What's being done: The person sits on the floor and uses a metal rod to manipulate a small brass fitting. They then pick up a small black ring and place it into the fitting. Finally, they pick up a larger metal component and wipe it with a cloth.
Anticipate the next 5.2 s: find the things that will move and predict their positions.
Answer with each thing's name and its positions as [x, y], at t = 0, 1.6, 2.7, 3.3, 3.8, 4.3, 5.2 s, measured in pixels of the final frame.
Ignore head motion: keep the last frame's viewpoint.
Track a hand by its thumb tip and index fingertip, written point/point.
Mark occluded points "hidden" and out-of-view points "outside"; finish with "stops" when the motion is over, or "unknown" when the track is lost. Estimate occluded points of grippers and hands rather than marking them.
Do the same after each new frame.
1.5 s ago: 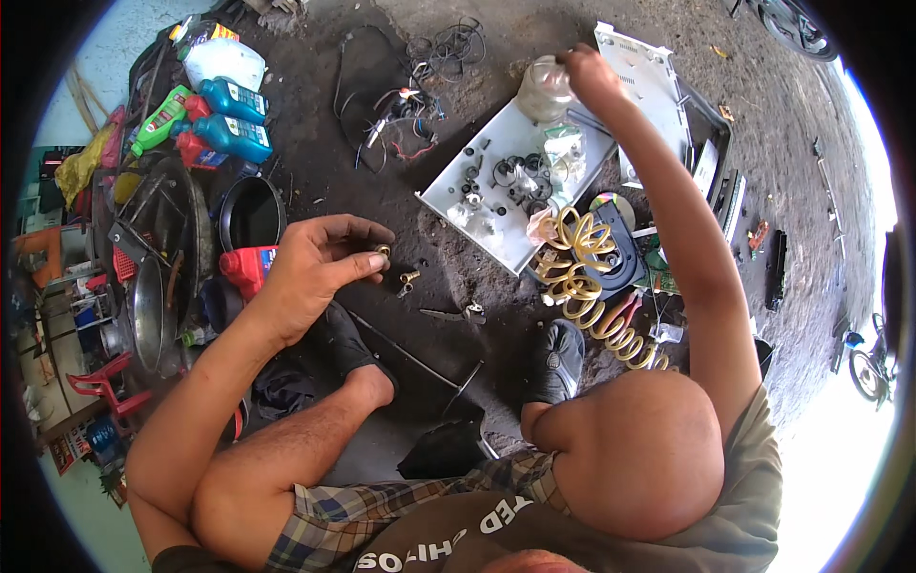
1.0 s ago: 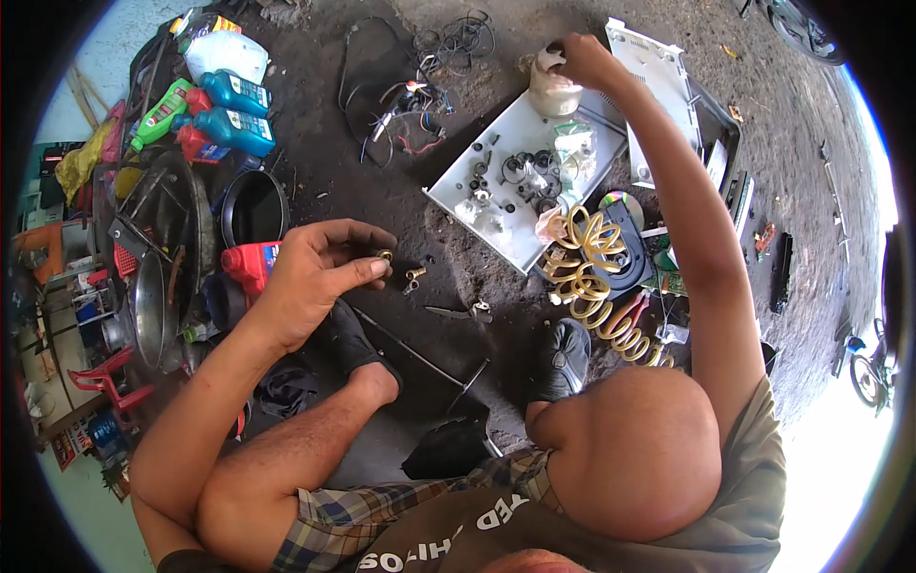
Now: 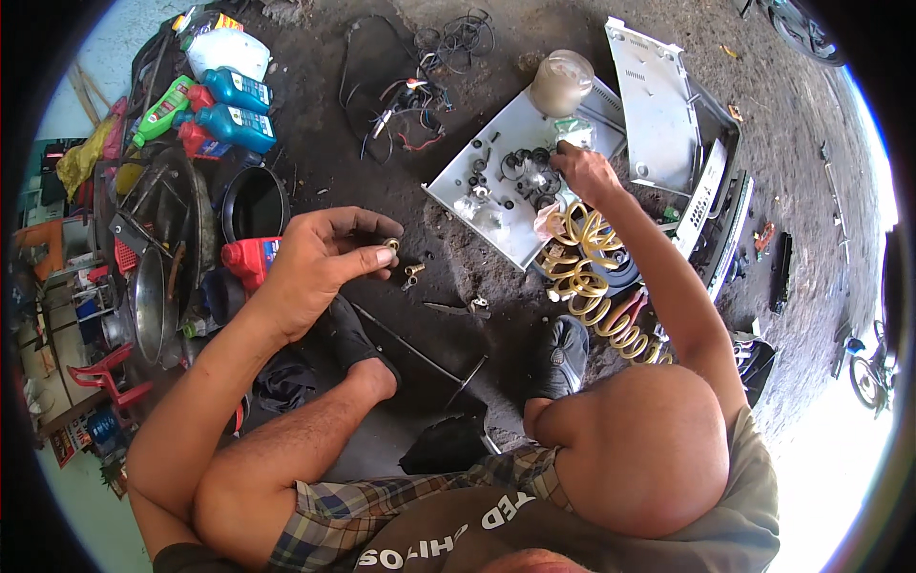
small brass nut: [392, 245] [400, 251] [400, 249] [407, 251] [411, 246] [411, 246] [412, 238]
left hand: [391, 253]/[396, 234] [395, 259]/[404, 240] [398, 257]/[405, 239] [401, 260]/[410, 241] [405, 254]/[411, 234] [407, 253]/[411, 235] [403, 243]/[413, 223]

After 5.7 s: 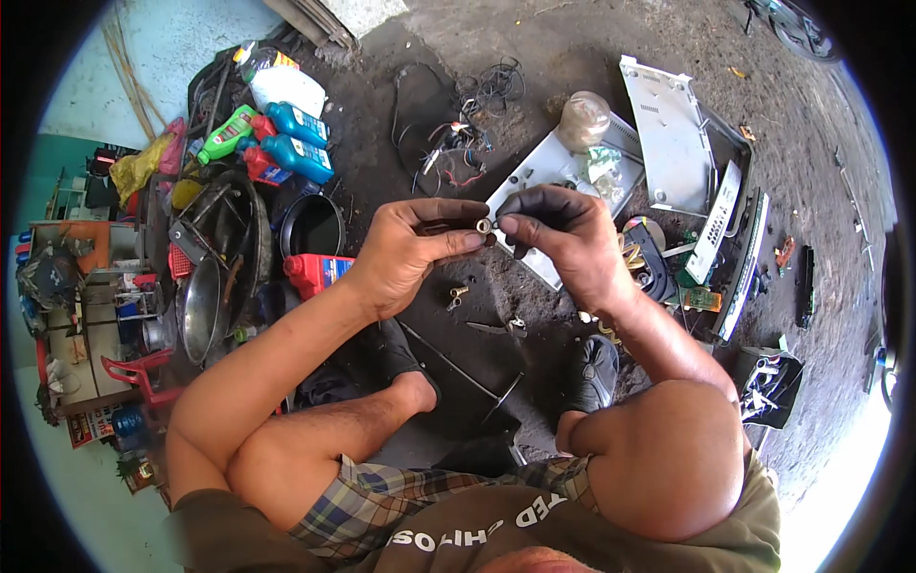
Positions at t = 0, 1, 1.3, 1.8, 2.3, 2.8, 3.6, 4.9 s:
small brass nut: [484, 226] [490, 231] [489, 228] [486, 232] [466, 242] [422, 240] [416, 255] hidden
brass tube fitting: [458, 291] [458, 291] [458, 291] [458, 291] [458, 291] [461, 288] [452, 248] [490, 242]
left hand: [471, 237]/[482, 210] [476, 236]/[486, 214] [475, 234]/[484, 212] [482, 241]/[486, 220] [457, 246]/[464, 233] [425, 212]/[439, 231] [450, 273]/[454, 241] [482, 266]/[490, 232]
right hand: [508, 222]/[503, 213] [507, 231]/[502, 221] [504, 230]/[499, 220] [495, 234]/[486, 229] [476, 239]/[469, 242] [474, 298]/[467, 293] [466, 275]/[466, 260] [513, 256]/[510, 223]

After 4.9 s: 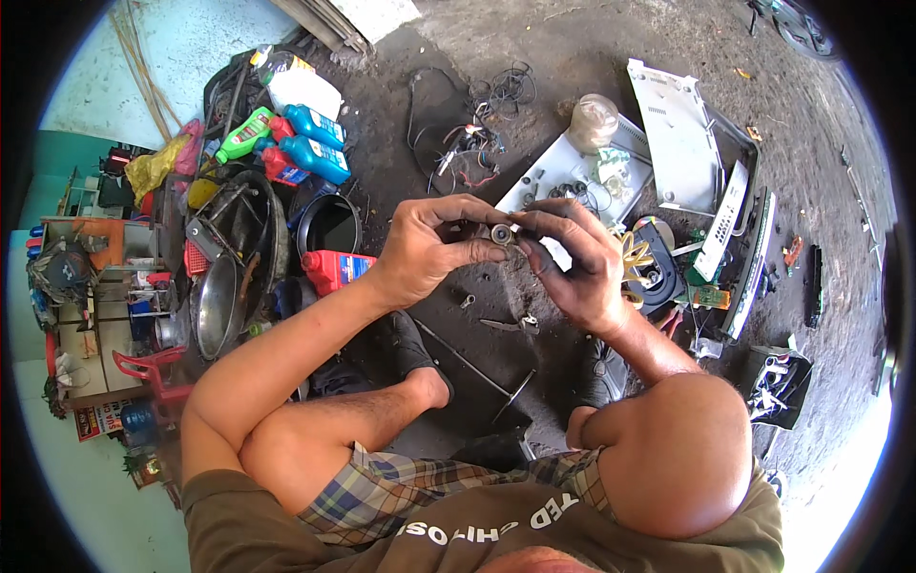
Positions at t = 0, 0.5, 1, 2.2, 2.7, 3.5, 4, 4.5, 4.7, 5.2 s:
small brass nut: hidden hidden hidden hidden hidden hidden hidden [473, 238] [470, 249] [457, 272]
brass tube fitting: [504, 233] [503, 234] [511, 227] [506, 231] [504, 236] [509, 232] [500, 231] [495, 266] [493, 274] [491, 289]
left hand: [496, 257]/[503, 225] [496, 254]/[507, 219] [473, 201]/[488, 175] [494, 245]/[505, 203] [493, 245]/[517, 185] [484, 226]/[489, 172] [474, 212]/[498, 223] [455, 235]/[480, 225] [457, 251]/[476, 241] [451, 271]/[458, 266]
right hand: [526, 247]/[522, 215] [518, 248]/[513, 239] [521, 243]/[520, 240] [520, 245]/[515, 237] [519, 244]/[512, 234] [518, 242]/[516, 236] [518, 248]/[519, 229] [516, 253]/[521, 256] [494, 287]/[508, 284] [503, 306]/[512, 296]

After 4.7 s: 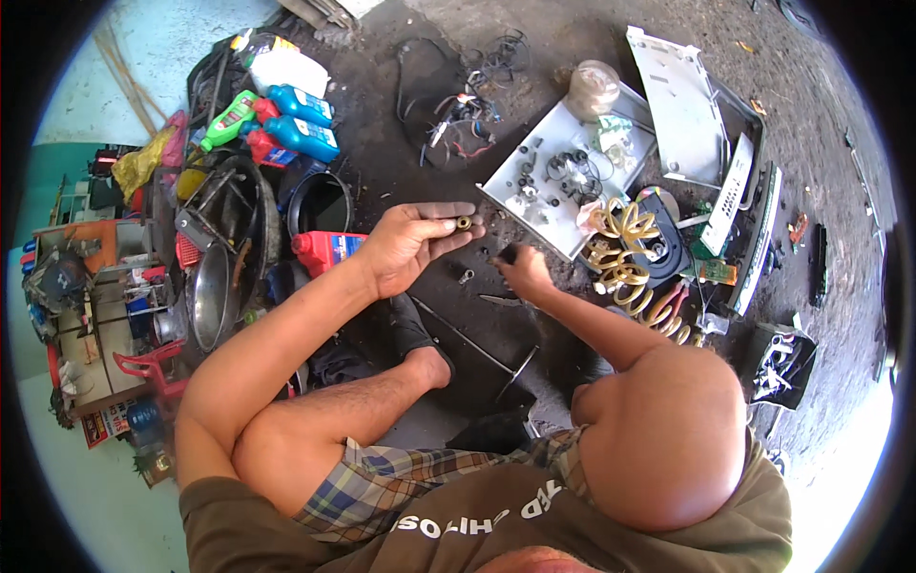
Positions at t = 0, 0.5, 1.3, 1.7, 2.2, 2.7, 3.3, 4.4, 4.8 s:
clear plastic jar: [593, 90] [593, 90] [593, 90] [593, 90] [593, 90] [593, 90] [587, 88] [547, 277] [554, 288]
small brass nut: [464, 223] [452, 247] [453, 257] stops
small pinkish plastic bag: [590, 216] [590, 216] [588, 219] [579, 214] [590, 168] [623, 152] [587, 70] hidden hidden
left hand: [451, 225]/[471, 214] [447, 246]/[454, 241] [455, 254]/[450, 254] [451, 253]/[452, 250] [443, 248]/[445, 238] [465, 266]/[463, 258] [462, 270]/[460, 262] [546, 278]/[556, 267] [547, 290]/[552, 285]
right hand: [492, 261]/[506, 258] [502, 281]/[510, 270] [602, 208]/[598, 200] [596, 203]/[593, 197] [611, 170]/[615, 165] [636, 159]/[636, 158] [605, 65]/[604, 58] [565, 316]/[566, 311] [573, 321]/[575, 316]

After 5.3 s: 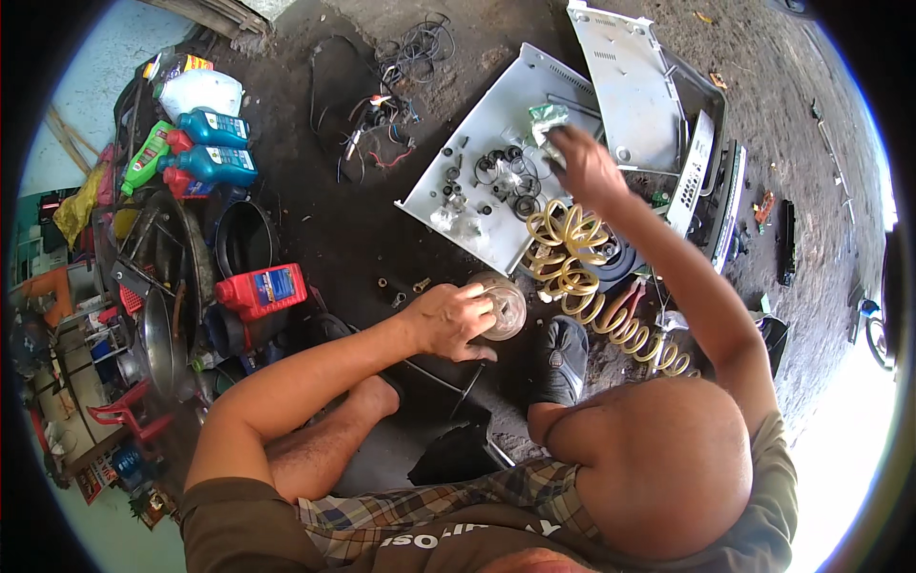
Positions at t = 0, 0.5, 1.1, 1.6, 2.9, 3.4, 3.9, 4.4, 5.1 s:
clear plastic jar: [495, 307] [487, 310] [414, 299] [415, 289] [481, 158] [470, 153] [465, 149] [455, 135] [466, 146]
green and clear plastic bag: [547, 123] [549, 120] [528, 113] stops
bunch of black O-rings: [504, 172] [504, 172] [504, 172] [485, 170] [505, 92] [469, 127] [463, 126] hidden hidden
left hand: [486, 347]/[484, 322] [457, 338]/[455, 327] [378, 343]/[385, 325] [377, 335]/[383, 317] [456, 193]/[459, 171] [459, 171]/[463, 152] [453, 161]/[456, 143] [450, 160]/[444, 141] [451, 173]/[452, 149]
right hand: [550, 174]/[543, 136] [565, 132]/[555, 111] [503, 155]/[507, 129] [479, 186]/[479, 150] [492, 78]/[502, 86] [463, 121]/[470, 111] [460, 119]/[458, 107] [451, 160]/[461, 136] [456, 139]/[454, 123]

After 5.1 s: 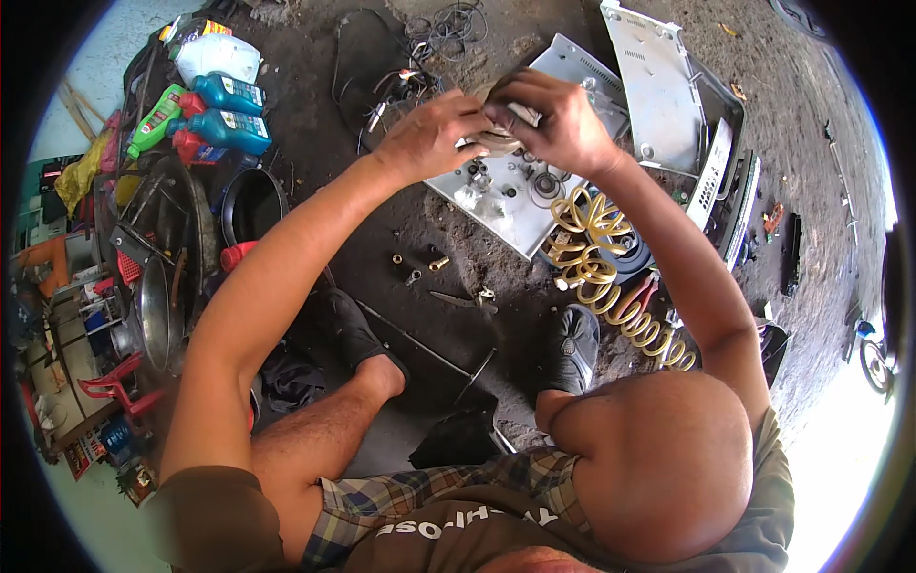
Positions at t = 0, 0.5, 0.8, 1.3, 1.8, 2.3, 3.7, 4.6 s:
clear plastic jar: [498, 126] [501, 119] [490, 107] [472, 116] [464, 114] [457, 106] [446, 123] [430, 116]
small clear plastic bag: [482, 203] [482, 203] [482, 203] [482, 203] [492, 207] [468, 185] hidden [590, 129]
bunch of black O-rings: hidden hidden [482, 116] [471, 118] [462, 117] [455, 109] hidden hidden
left hand: [484, 151]/[488, 127] [488, 144]/[491, 114] [476, 139]/[474, 116] [452, 147]/[461, 129] [446, 144]/[454, 107] [441, 138]/[445, 101] [427, 157]/[428, 140] [415, 150]/[413, 133]
right hand: [498, 115]/[497, 100] [495, 110]/[502, 101] [489, 153]/[497, 133] [507, 181]/[492, 158] [497, 220]/[495, 217] [490, 184]/[472, 169] [560, 105]/[576, 80] [458, 183]/[463, 133]

